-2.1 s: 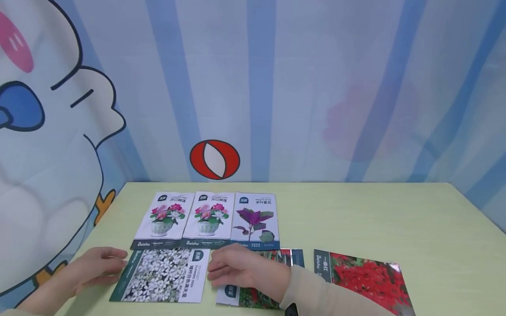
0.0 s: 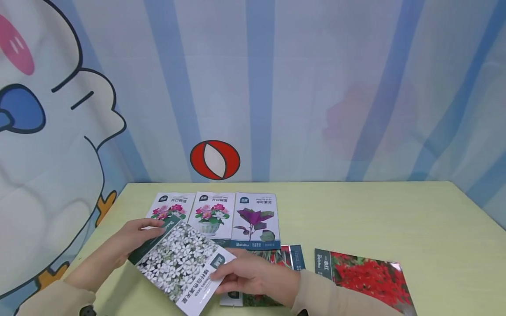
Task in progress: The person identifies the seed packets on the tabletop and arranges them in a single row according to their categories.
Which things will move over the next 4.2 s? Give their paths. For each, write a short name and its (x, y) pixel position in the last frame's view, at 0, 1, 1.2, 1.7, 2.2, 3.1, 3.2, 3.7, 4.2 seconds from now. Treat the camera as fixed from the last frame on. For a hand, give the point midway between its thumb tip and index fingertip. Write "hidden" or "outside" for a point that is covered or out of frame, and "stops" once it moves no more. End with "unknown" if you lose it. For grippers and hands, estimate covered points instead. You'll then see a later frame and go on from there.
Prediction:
white flower seed packet: (182, 266) (212, 225) (218, 221) (236, 227) (256, 221) (292, 211) (294, 210) (302, 211) (304, 214)
left hand: (171, 222) (205, 217) (213, 215) (230, 218) (241, 216) (271, 213) (273, 212) (279, 211) (280, 212)
right hand: (213, 256) (230, 231) (234, 228) (251, 216) (269, 210) (301, 203) (303, 202) (312, 203) (314, 207)

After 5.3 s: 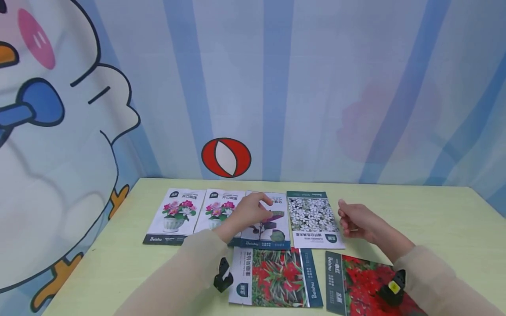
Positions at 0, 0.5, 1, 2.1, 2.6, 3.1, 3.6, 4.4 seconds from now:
red balsam seed packet with green leaves: (276, 276) (276, 276) (276, 276) (260, 281) (271, 282) (287, 279) (292, 246) (310, 216)
left hand: (271, 206) (236, 232) (228, 253) (240, 257) (256, 251) (270, 248) (269, 225) (292, 229)
right hand: (331, 206) (317, 231) (309, 242) (298, 260) (289, 276) (288, 269) (288, 234) (307, 208)

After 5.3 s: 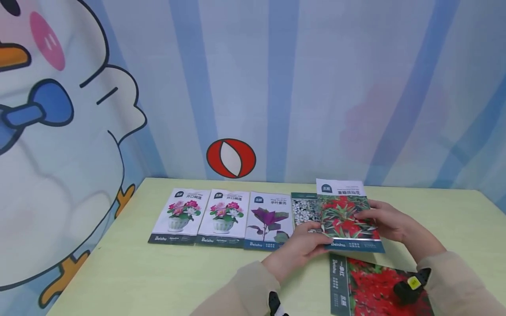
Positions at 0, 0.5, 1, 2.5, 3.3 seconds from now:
red balsam seed packet with green leaves: (348, 215) (361, 219) (366, 218) (368, 223) (368, 223)
left hand: (322, 227) (333, 228) (340, 228) (334, 235) unknown
right hand: (343, 205) (360, 206) (368, 206) (392, 219) unknown

